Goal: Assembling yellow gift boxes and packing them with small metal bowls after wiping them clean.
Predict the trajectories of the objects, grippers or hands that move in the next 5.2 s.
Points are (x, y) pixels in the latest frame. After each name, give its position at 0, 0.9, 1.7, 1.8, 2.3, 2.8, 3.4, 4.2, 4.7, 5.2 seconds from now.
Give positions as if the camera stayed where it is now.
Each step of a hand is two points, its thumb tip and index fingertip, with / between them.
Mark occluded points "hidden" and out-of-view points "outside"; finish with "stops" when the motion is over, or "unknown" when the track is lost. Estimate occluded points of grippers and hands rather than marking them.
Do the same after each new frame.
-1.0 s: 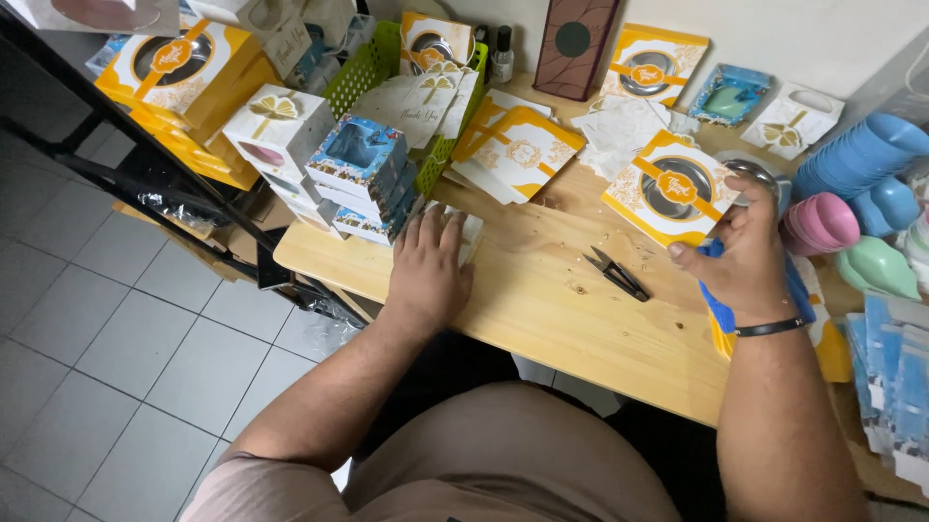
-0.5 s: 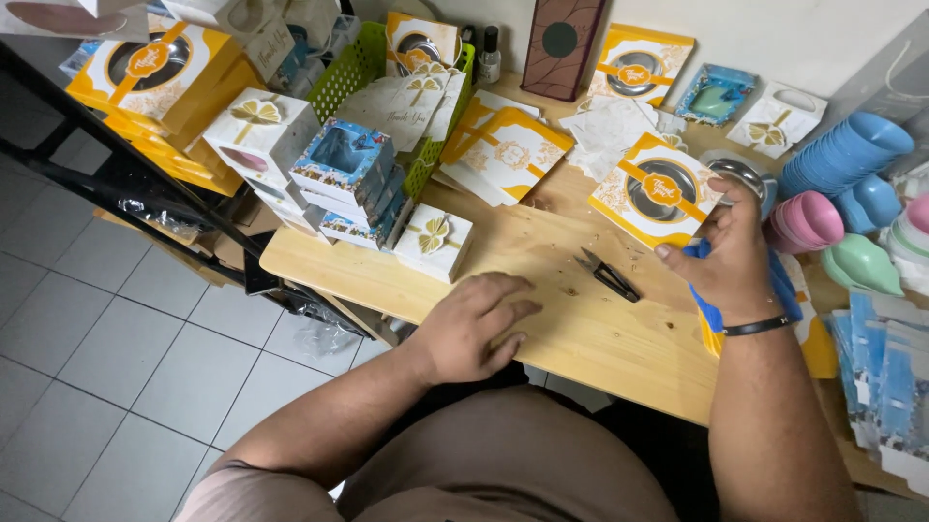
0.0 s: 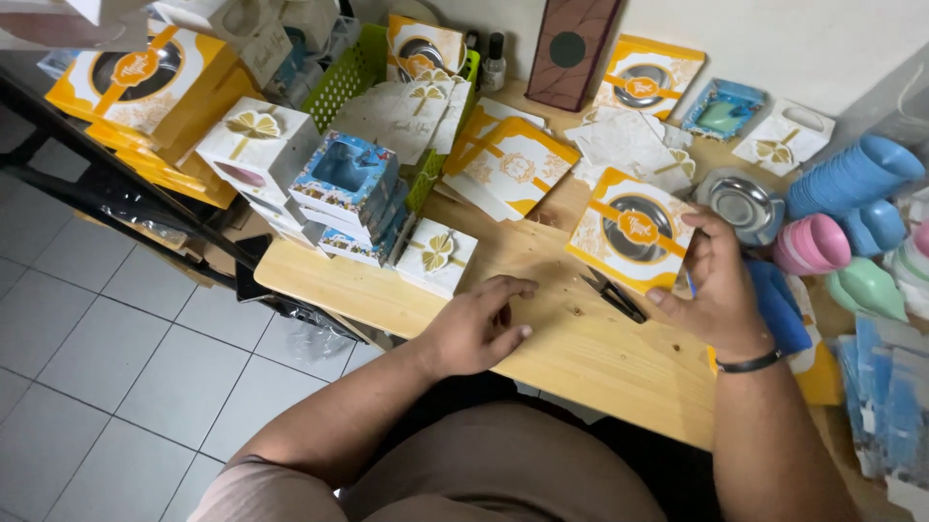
yellow gift box with metal bowl: (634, 232) (543, 325) (487, 291) (479, 294) (464, 289) stops
small white box with gold bow: (436, 257) (419, 252) hidden hidden hidden (471, 261) (405, 268) stops
left hand: (526, 330)/(531, 290) (445, 329)/(450, 280) (459, 248)/(492, 206) (460, 253)/(499, 209) (458, 280)/(494, 245) (456, 286)/(486, 227) (431, 415)/(439, 386) (355, 289)/(364, 290) (359, 267)/(365, 265) (296, 243)/(210, 206)
right hand: (655, 292)/(687, 221) (566, 383)/(585, 314) (502, 343)/(514, 274) (471, 337)/(495, 261) (494, 317)/(491, 296) (496, 315)/(492, 291) (466, 304)/(478, 233) (400, 223)/(408, 156) (348, 208)/(337, 166) (356, 229)/(348, 168)

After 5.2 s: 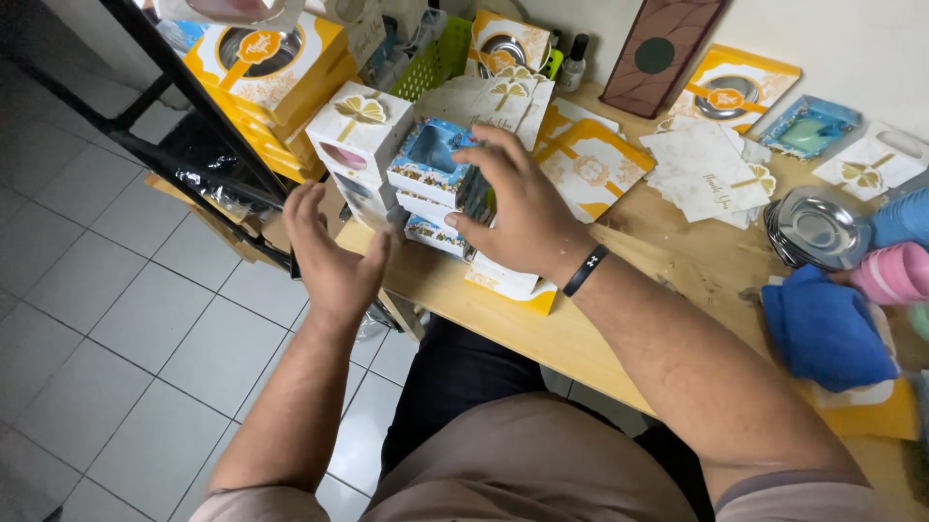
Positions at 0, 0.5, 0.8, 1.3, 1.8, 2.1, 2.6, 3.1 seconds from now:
yellow gift box with metal bowl: (533, 296) (533, 296) (533, 296) (533, 296) (544, 278) (538, 278) (519, 277) (530, 289)
small white box with gold bow: (502, 271) (502, 271) (502, 271) (502, 271) (502, 271) (512, 251) (501, 247) (497, 252)
left hand: (388, 227)/(318, 185) (390, 248)/(330, 209) (400, 239)/(331, 190) (393, 232)/(327, 194) (442, 312)/(438, 296) (437, 292)/(431, 273) (424, 283)/(420, 264) (433, 259)/(430, 249)
right hand: (456, 218)/(457, 158) (449, 205)/(448, 157) (500, 220)/(500, 178) (609, 257)/(613, 223) (541, 304)/(552, 224) (531, 301)/(540, 231) (515, 297)/(528, 226) (469, 213)/(490, 132)

